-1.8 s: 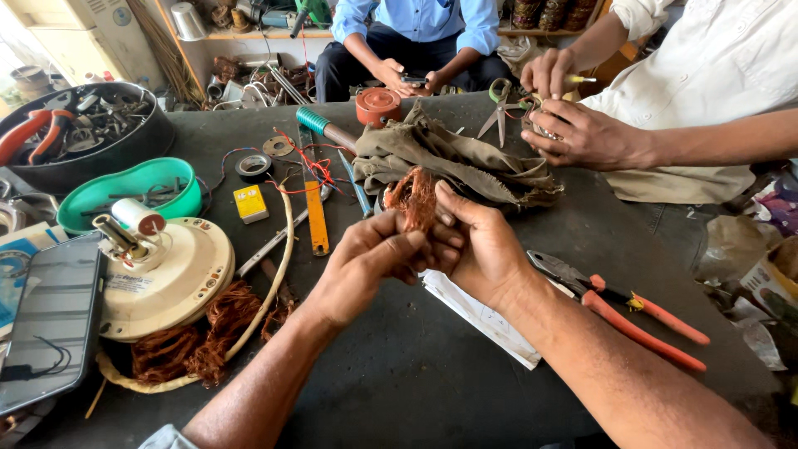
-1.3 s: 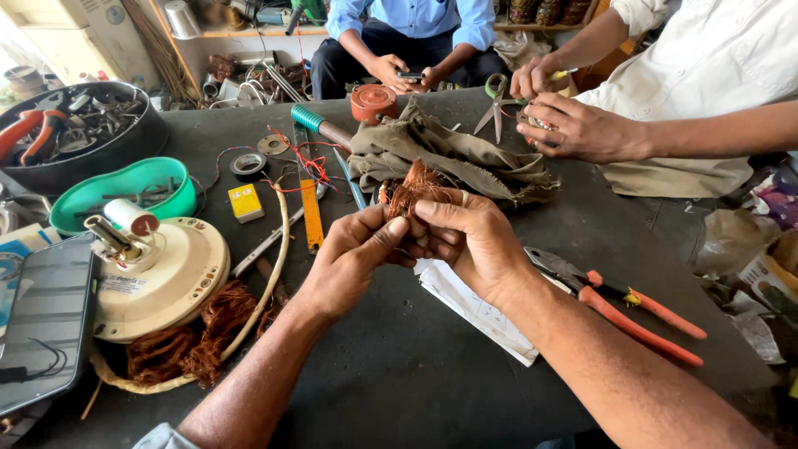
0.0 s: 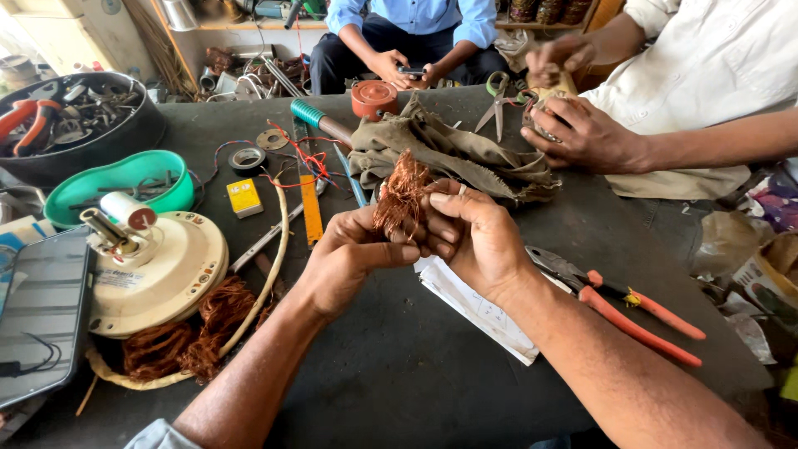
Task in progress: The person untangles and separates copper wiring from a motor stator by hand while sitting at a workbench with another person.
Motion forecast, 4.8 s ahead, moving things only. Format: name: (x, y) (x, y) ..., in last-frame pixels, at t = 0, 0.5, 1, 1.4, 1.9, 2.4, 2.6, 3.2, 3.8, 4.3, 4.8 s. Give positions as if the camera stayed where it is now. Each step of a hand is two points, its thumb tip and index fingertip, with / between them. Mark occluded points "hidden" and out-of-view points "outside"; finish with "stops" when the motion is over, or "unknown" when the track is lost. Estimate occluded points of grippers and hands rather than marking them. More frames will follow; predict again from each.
left hand: (412, 252)/(416, 239) (411, 249)/(422, 235) (390, 228)/(399, 218) (397, 225)/(410, 220) (385, 221)/(399, 221) (390, 219)/(408, 219) (385, 211)/(400, 216) (392, 213)/(401, 223) (380, 205)/(396, 215) (386, 209)/(399, 206) (390, 213)/(400, 222)
right hand: (444, 199)/(434, 193) (428, 209)/(425, 211) (439, 208)/(443, 222) (431, 211)/(434, 217) (433, 210)/(426, 211) (424, 211)/(420, 213) (424, 216)/(418, 218) (422, 222)/(420, 222) (446, 211)/(433, 226) (425, 219)/(420, 213) (420, 223)/(420, 223)

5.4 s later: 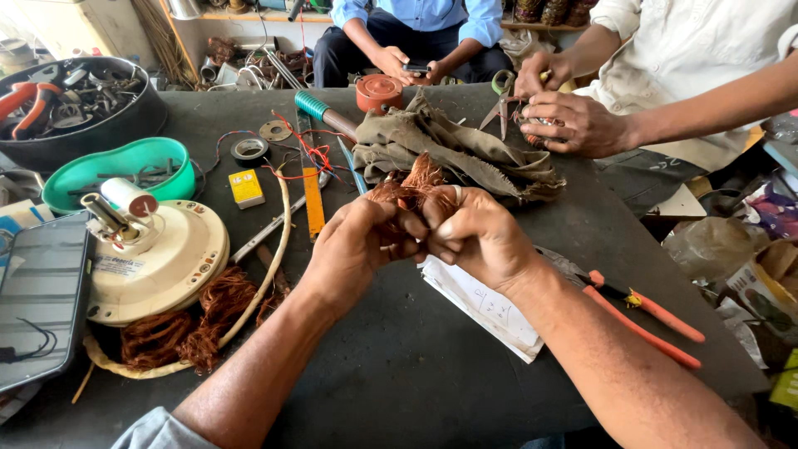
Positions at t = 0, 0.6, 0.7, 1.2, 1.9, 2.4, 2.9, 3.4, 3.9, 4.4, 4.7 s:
left hand: (380, 205)/(409, 217) (400, 216)/(412, 222) (406, 222)/(412, 227) (415, 225)/(420, 230) (421, 234)/(423, 234) (416, 229)/(418, 226) (422, 237)/(424, 235) (411, 225)/(413, 218) (413, 234)/(413, 230) (399, 214)/(400, 210) (410, 226)/(414, 221)
right hand: (447, 229)/(444, 227) (431, 206)/(424, 208) (431, 207)/(426, 208) (441, 210)/(435, 216) (426, 196)/(430, 209) (432, 195)/(429, 199) (431, 198)/(425, 208) (448, 186)/(448, 214) (415, 225)/(418, 210) (431, 203)/(422, 206) (427, 210)/(420, 212)

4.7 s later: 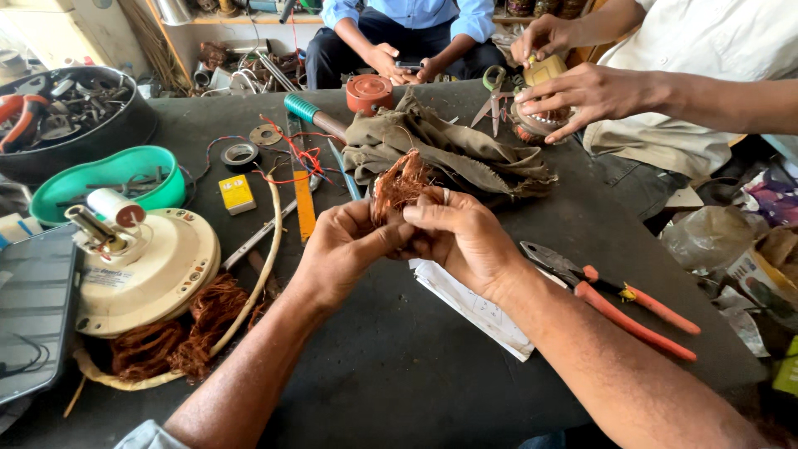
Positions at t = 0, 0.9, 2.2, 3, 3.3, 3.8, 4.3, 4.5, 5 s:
left hand: (405, 227)/(409, 222) (387, 205)/(399, 214) (390, 216)/(411, 217) (388, 210)/(410, 209) (382, 218)/(409, 218) (390, 227)/(411, 214) stops
right hand: (421, 211)/(415, 213) (454, 203)/(453, 215) (424, 197)/(416, 206) (429, 214)/(427, 210) (444, 210)/(425, 206) (426, 210)/(412, 207) stops

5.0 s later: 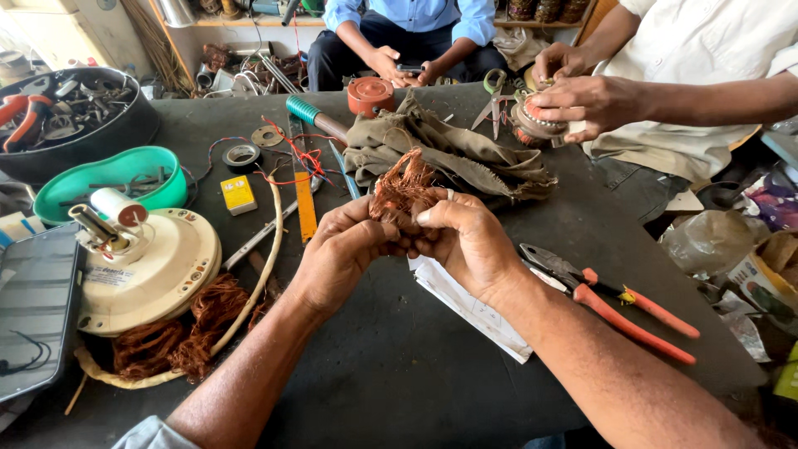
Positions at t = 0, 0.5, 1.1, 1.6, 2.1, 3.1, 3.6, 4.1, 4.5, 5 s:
left hand: (387, 226)/(410, 217) (389, 226)/(408, 218) (380, 209)/(404, 213) (402, 231)/(411, 217) (407, 232)/(414, 219) (406, 238)/(406, 234) (405, 235)/(409, 228) (409, 239)/(408, 239) (402, 231)/(408, 226) (404, 232)/(408, 231)
right hand: (429, 214)/(415, 206) (425, 212)/(411, 207) (440, 209)/(433, 216) (427, 206)/(409, 205) (427, 209)/(414, 210) (418, 208)/(401, 210) (423, 214)/(412, 213) (416, 218)/(404, 216) (431, 214)/(421, 211) (424, 207)/(414, 207)

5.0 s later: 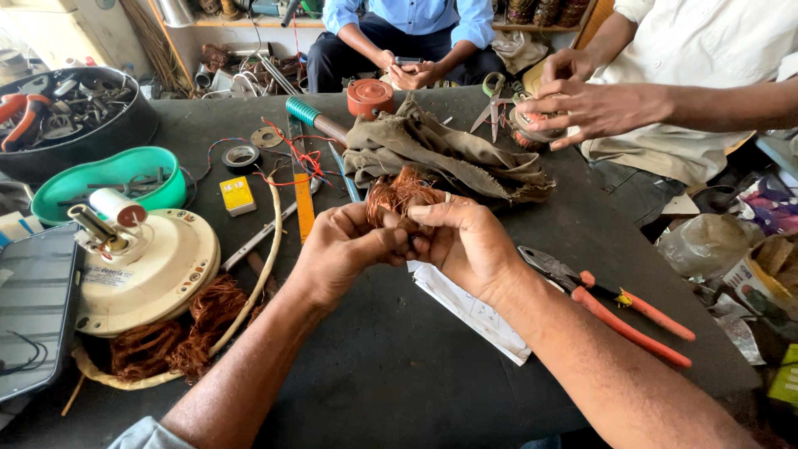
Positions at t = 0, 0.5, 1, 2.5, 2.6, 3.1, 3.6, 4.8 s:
left hand: (399, 233)/(403, 232) (391, 225)/(396, 220) (400, 234)/(392, 223) (382, 221)/(406, 221) (382, 221)/(406, 221) (391, 219)/(397, 222) (375, 208)/(380, 223) (393, 218)/(397, 218)
right hand: (419, 209)/(409, 209) (436, 215)/(428, 212) (418, 226)/(417, 216) (433, 210)/(422, 213) (431, 214)/(410, 213) (415, 216)/(409, 212) (435, 216)/(421, 218) (428, 204)/(414, 212)

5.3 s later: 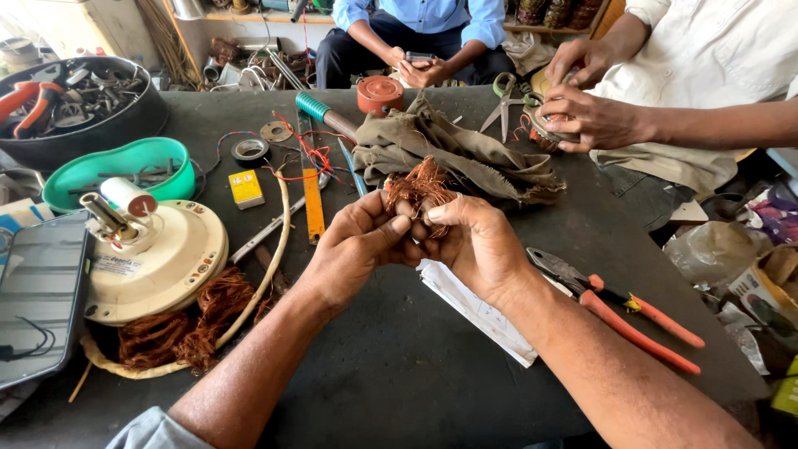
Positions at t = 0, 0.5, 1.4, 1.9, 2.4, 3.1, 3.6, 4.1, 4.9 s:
left hand: (404, 217)/(412, 215) (405, 220)/(413, 218) (405, 216)/(419, 218) (406, 214)/(415, 219) (414, 227)/(414, 226) (399, 210)/(397, 209) (409, 221)/(415, 218) (381, 195)/(399, 209) (413, 227)/(396, 204)
right hand: (440, 211)/(418, 211) (434, 215)/(425, 215) (435, 215)/(430, 217) (444, 213)/(429, 209) (443, 213)/(424, 209) (435, 210)/(420, 201) (433, 195)/(416, 200) (447, 201)/(434, 209) (422, 214)/(417, 215)

